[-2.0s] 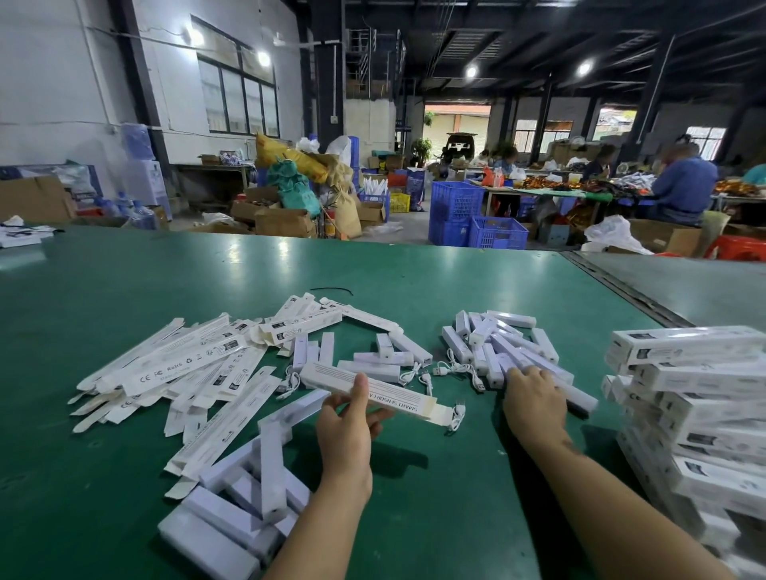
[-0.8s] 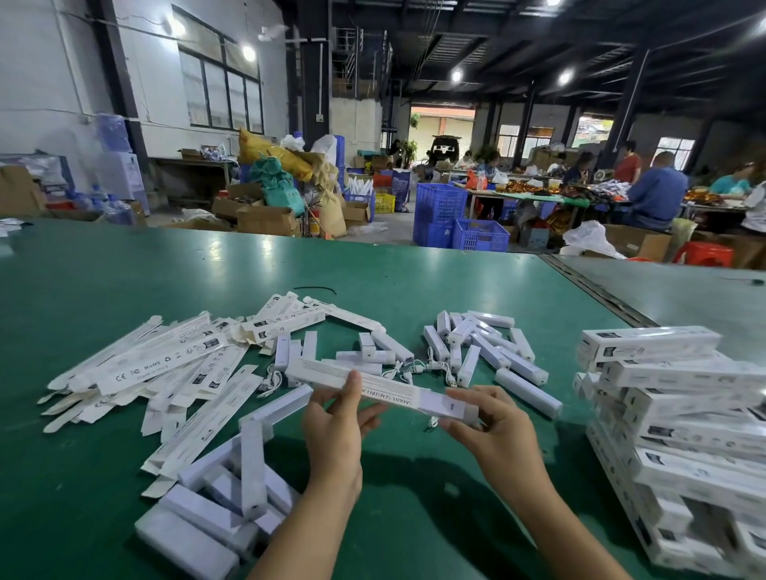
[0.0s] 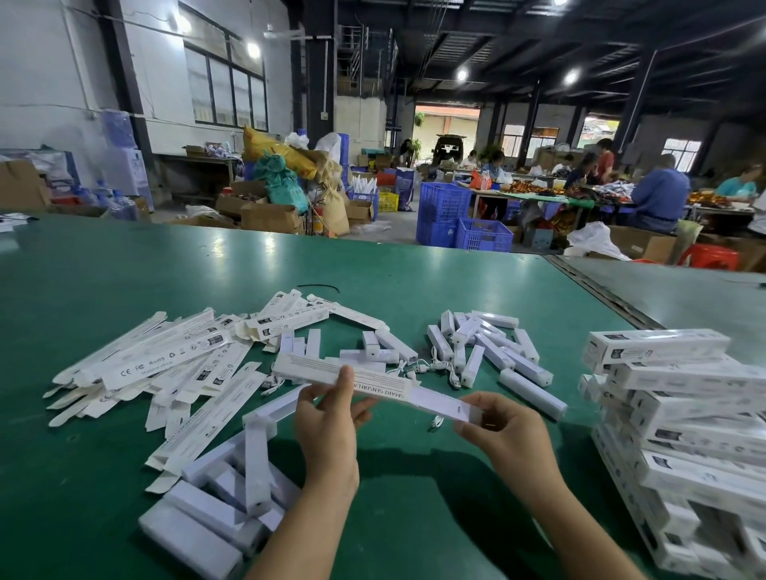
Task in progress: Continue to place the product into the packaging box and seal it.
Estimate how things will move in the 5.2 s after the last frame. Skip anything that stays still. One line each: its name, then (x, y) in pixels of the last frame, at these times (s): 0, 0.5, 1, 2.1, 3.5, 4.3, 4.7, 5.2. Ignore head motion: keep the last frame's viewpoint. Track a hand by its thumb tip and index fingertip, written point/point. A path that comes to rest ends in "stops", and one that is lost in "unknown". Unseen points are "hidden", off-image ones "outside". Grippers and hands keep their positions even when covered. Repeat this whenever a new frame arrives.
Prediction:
long white printed packaging box: (345, 378) (382, 387) (353, 385) (354, 389) (358, 391) (383, 389) stops
coiled white USB cable: (437, 422) (439, 424) (440, 426) (469, 439) (463, 430) hidden hidden hidden
left hand: (344, 368)/(335, 381) (384, 379)/(376, 381) (349, 373)/(342, 387) (351, 376)/(346, 390) (352, 379)/(349, 394) (389, 384)/(374, 379) (379, 384)/(371, 380) (381, 385)/(374, 384)
right hand: (455, 429)/(460, 408) (437, 421)/(442, 369) (433, 431)/(432, 414) (449, 457)/(447, 420) (457, 434)/(459, 409) (444, 425)/(452, 406) (448, 425)/(446, 410) (443, 433)/(445, 404)

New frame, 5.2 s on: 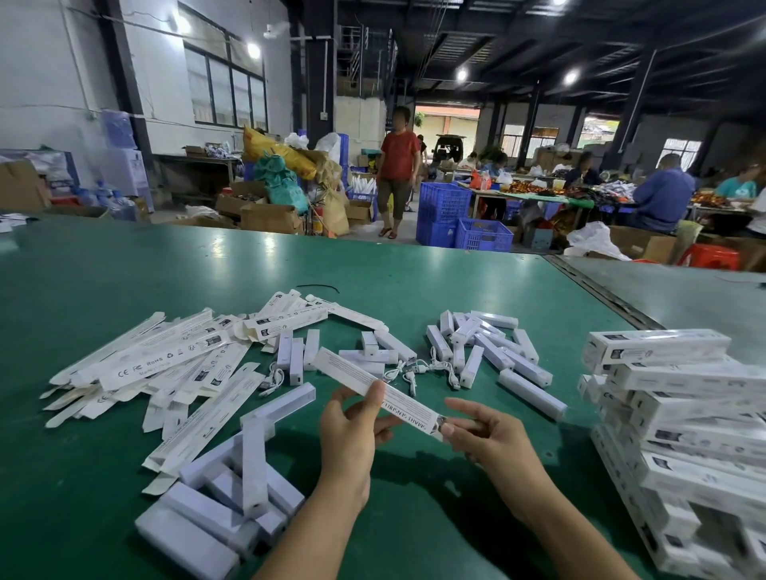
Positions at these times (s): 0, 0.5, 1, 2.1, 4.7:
long white printed packaging box: (378, 392) (400, 405) (409, 397) (411, 398) (689, 346)
left hand: (379, 385)/(372, 384) (397, 389)/(377, 381) (438, 412)/(420, 375) (422, 406)/(423, 390) (519, 349)/(508, 357)
right hand: (441, 433)/(443, 405) (430, 447)/(448, 443) (444, 415)/(439, 413) (441, 420)/(436, 407) (449, 442)/(442, 443)

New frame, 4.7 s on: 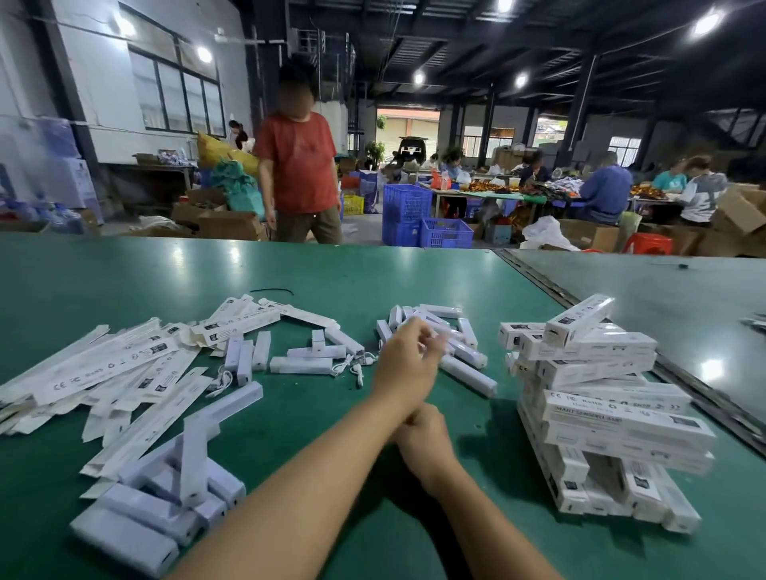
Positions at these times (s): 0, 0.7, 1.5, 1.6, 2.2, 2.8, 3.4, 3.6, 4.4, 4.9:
long white printed packaging box: (153, 427) (194, 384) (322, 318) (339, 335) (361, 378) (373, 367) (328, 377) (321, 383) (344, 396) (339, 396)
white light bar: (194, 460) (194, 460) (250, 450) (269, 449) (247, 436) stops
left hand: (441, 333)/(433, 341) (177, 398)/(173, 394) (342, 315)/(317, 291) (357, 319)/(332, 293) (359, 352)/(368, 346) (375, 391)/(371, 345) (363, 382)/(321, 329) (353, 372)/(317, 331) (372, 418)/(362, 377) (357, 404)/(362, 381)
right hand: (387, 424)/(378, 425) (382, 420)/(377, 420) (379, 419)/(375, 416) (380, 408)/(376, 399) (372, 409)/(362, 410) (376, 393)/(362, 388) (355, 436)/(349, 407) (340, 450)/(337, 406) (377, 421)/(366, 404) (366, 418)/(367, 400)

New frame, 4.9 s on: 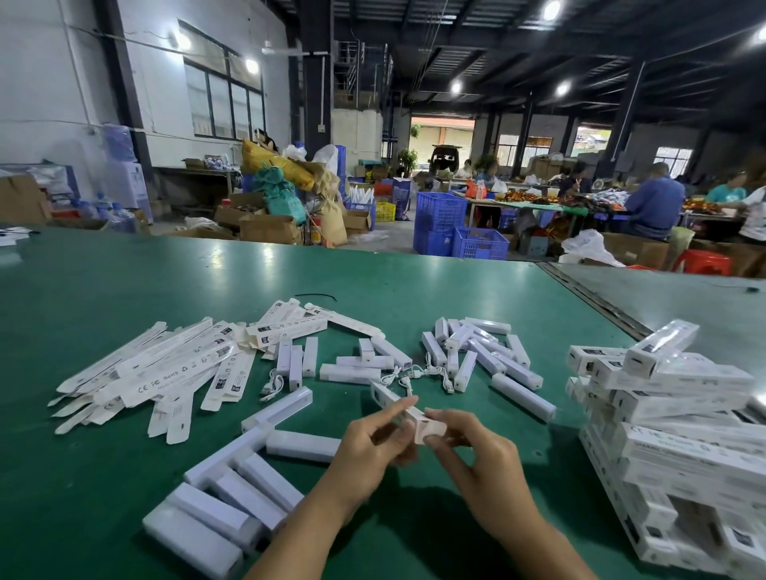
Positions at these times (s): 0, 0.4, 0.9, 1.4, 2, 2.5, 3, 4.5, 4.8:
long white printed packaging box: (409, 415) (394, 401) (411, 411) (407, 399) (318, 378) (292, 381) (277, 382) (306, 389) (300, 389)
white light bar: (305, 446) (305, 446) (305, 446) (305, 446) (279, 444) (401, 396) (386, 396) hidden hidden
left hand: (420, 423)/(422, 398) (417, 422)/(421, 398) (449, 460)/(439, 429) (435, 427)/(434, 420) (325, 372)/(327, 381) (300, 376)/(299, 380) (290, 374)/(292, 381) (312, 382)/(317, 396) (305, 382)/(311, 396)
right hand: (429, 438)/(432, 420) (434, 434)/(429, 425) (435, 436)/(435, 430) (424, 446)/(422, 415) (338, 472)/(335, 439) (422, 420)/(425, 401) (411, 424)/(411, 399) (409, 386)/(422, 384) (420, 391)/(409, 393)

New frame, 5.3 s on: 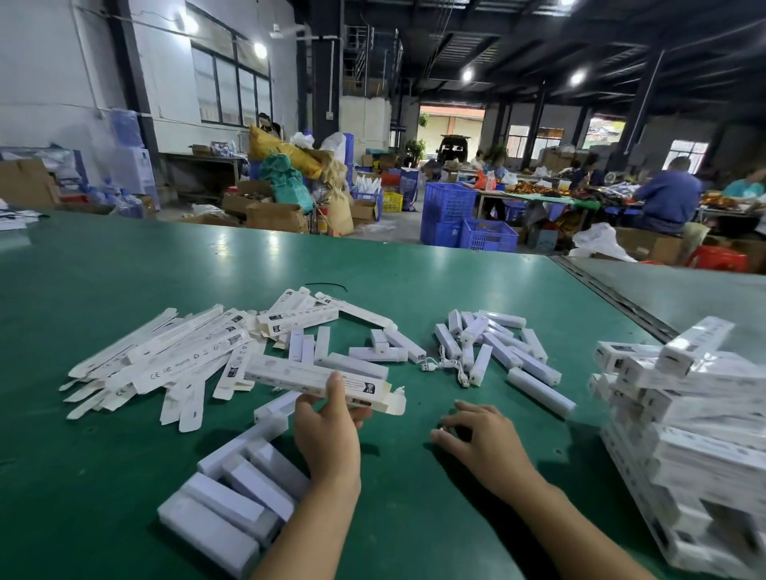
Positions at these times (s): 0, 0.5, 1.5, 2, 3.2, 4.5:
long white printed packaging box: (323, 383) (348, 391) (415, 409) (388, 392) (373, 382) (399, 387)
coiled white USB cable: (445, 428) (444, 414) (452, 416) (457, 418) (441, 405) hidden
left hand: (330, 375)/(334, 392) (353, 384)/(360, 396) (417, 396)/(426, 404) (386, 380)/(398, 389) (393, 386)/(391, 380) (407, 389)/(379, 367)
right hand: (430, 437)/(437, 426) (449, 439)/(455, 422) (443, 431)/(435, 424) (453, 420)/(441, 401) (438, 416)/(439, 410) (437, 429)/(442, 431)

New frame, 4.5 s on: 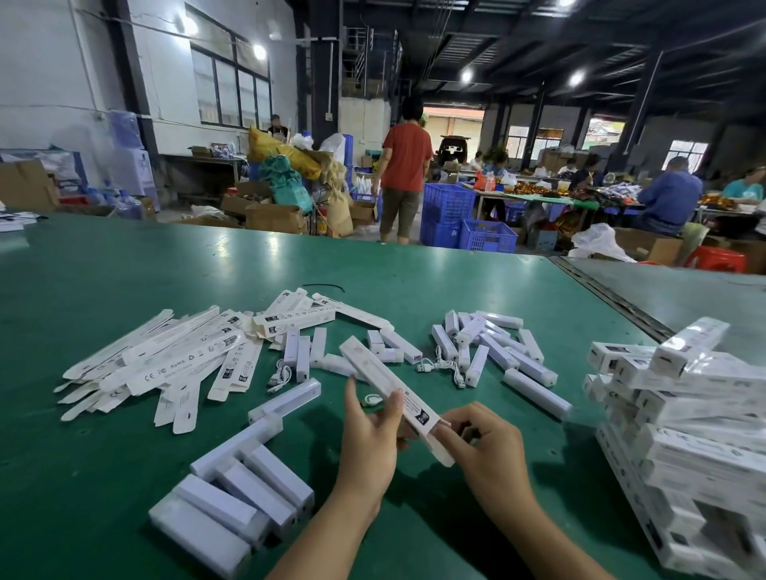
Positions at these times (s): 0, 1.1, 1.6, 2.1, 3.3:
long white printed packaging box: (393, 387) (409, 400) (401, 395) (411, 396) (470, 433)
left hand: (400, 390)/(373, 368) (426, 408)/(425, 392) (420, 410)/(415, 394) (442, 424)/(427, 403) (445, 436)/(459, 419)
right hand: (430, 430)/(434, 432) (439, 421)/(436, 411) (436, 432)/(436, 429) (438, 433)/(436, 429) (447, 432)/(450, 448)

